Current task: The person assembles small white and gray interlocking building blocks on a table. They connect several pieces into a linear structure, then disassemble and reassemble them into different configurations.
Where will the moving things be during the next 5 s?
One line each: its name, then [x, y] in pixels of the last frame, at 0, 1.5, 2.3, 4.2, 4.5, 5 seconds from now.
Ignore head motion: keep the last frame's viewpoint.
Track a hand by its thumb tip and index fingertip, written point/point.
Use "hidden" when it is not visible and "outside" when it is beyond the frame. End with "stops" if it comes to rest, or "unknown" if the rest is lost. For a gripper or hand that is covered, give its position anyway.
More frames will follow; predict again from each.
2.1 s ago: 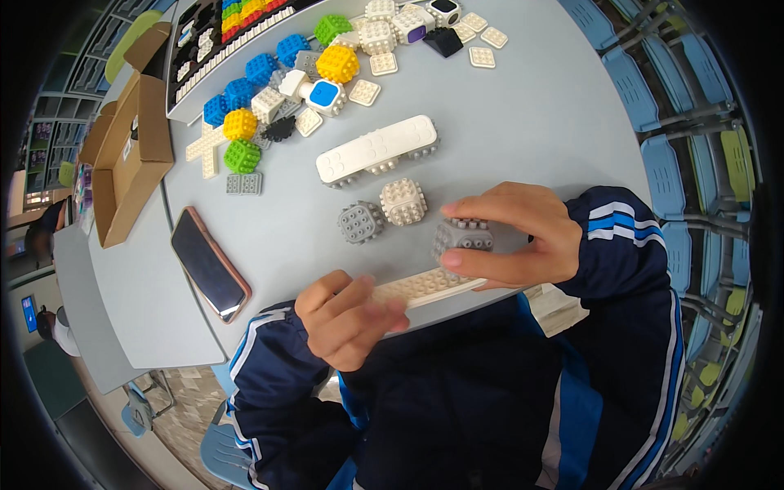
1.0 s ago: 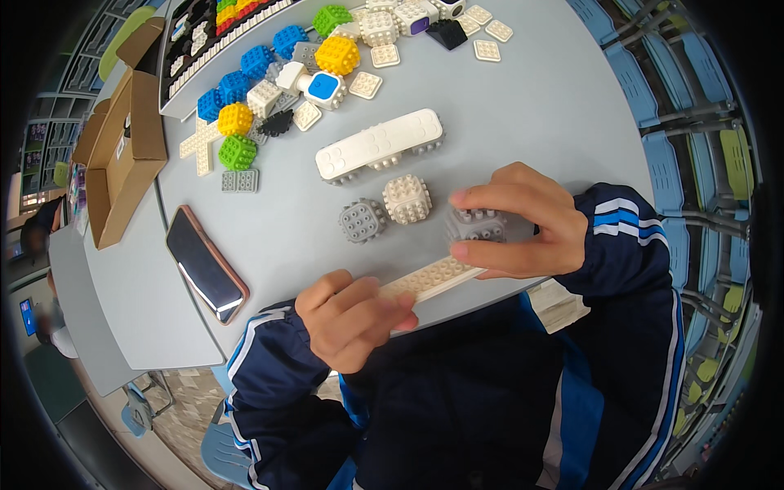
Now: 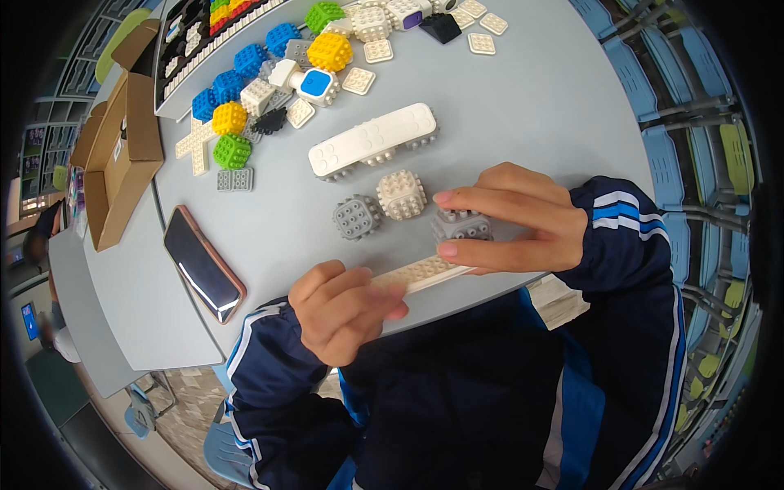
long white studded plate: [420, 274] [439, 238] [442, 258] [449, 296] [448, 286] [450, 287]
gray studded cube: [462, 227] [465, 202] [463, 227] [480, 248] [481, 239] [479, 242]
white studded cube: [401, 195] [401, 195] [413, 246] [429, 272] [423, 263] [429, 267]
left hand: [416, 294]/[378, 296] [393, 219]/[380, 178] [399, 276]/[411, 268] [410, 295]/[430, 296] [410, 289]/[428, 288] [415, 292]/[433, 294]
right hand: [464, 266]/[446, 248] [469, 235]/[449, 181] [469, 237]/[441, 206] [470, 276]/[456, 225] [469, 267]/[458, 214] [470, 256]/[454, 217]

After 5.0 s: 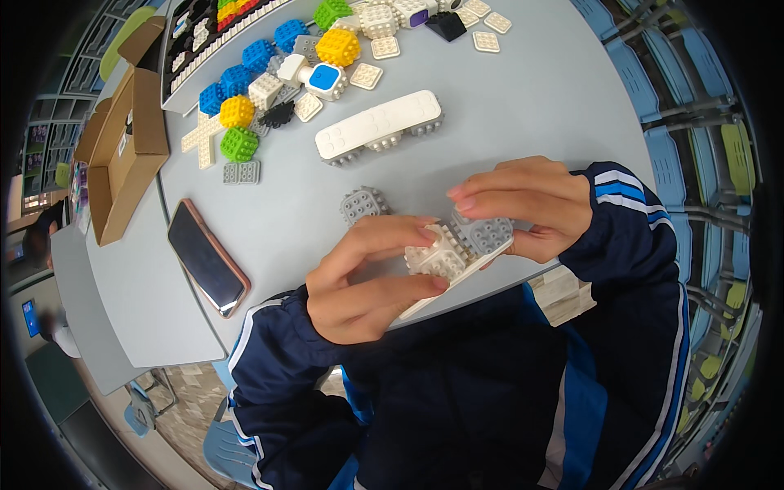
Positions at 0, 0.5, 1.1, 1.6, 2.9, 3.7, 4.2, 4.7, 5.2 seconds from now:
long white studded plate: [457, 278] [442, 272] [423, 277] [439, 221] [438, 230] [438, 233] [436, 231] [432, 246] [397, 210]
gray studded cube: [486, 233] [483, 227] [467, 254] [467, 175] [470, 186] [469, 196] [469, 203] [470, 227] hidden
white studded cube: [437, 255] [424, 243] [415, 256] [429, 198] [434, 205] [433, 209] [432, 208] [430, 225] [390, 193]
gray studded cube: [364, 207] [364, 207] [364, 207] [371, 215] [394, 224] [395, 230] [395, 231] [387, 236] [347, 214]
left hand: [422, 283]/[440, 284] [448, 290]/[410, 211] [427, 279]/[420, 226] [380, 239]/[380, 189] [395, 252]/[400, 198] [396, 257]/[400, 207] [391, 255]/[397, 206] [406, 252]/[395, 210] [366, 222]/[356, 199]
right hand: [476, 248]/[462, 207] [470, 269]/[463, 198] [452, 271]/[419, 242] [467, 218]/[442, 203] [454, 231]/[462, 204] [451, 231]/[448, 197] [450, 235]/[438, 193] [444, 247]/[420, 199] [448, 219]/[420, 166]

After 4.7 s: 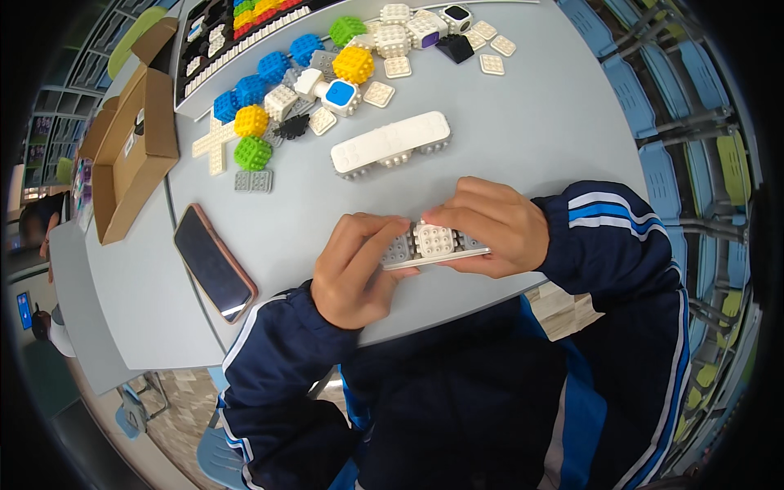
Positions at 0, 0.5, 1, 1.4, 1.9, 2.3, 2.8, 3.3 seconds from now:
long white studded plate: [436, 258] [404, 224] [412, 234] [406, 223] [420, 194] [413, 191] stops
gray studded cube: [473, 241] hidden hidden hidden hidden hidden hidden [453, 197]
white studded cube: [435, 239] [398, 208] [409, 219] [404, 216] [422, 211] [415, 208] stops
gray studded cube: [394, 249] [357, 226] [366, 224] [373, 221] [382, 219] [373, 217] stops
left hand: [412, 264]/[403, 224] [375, 234]/[365, 212] [383, 261]/[404, 234] [373, 252]/[388, 222] [362, 253]/[367, 210] [236, 242]/[194, 223] [220, 234]/[172, 237] [217, 229]/[173, 225]
right hand: [447, 260]/[427, 214] [452, 233]/[428, 182] [444, 243]/[425, 232] [439, 233]/[417, 227] [473, 208]/[461, 187] [475, 197]/[464, 179] [477, 185]/[461, 175] [479, 184]/[461, 175]

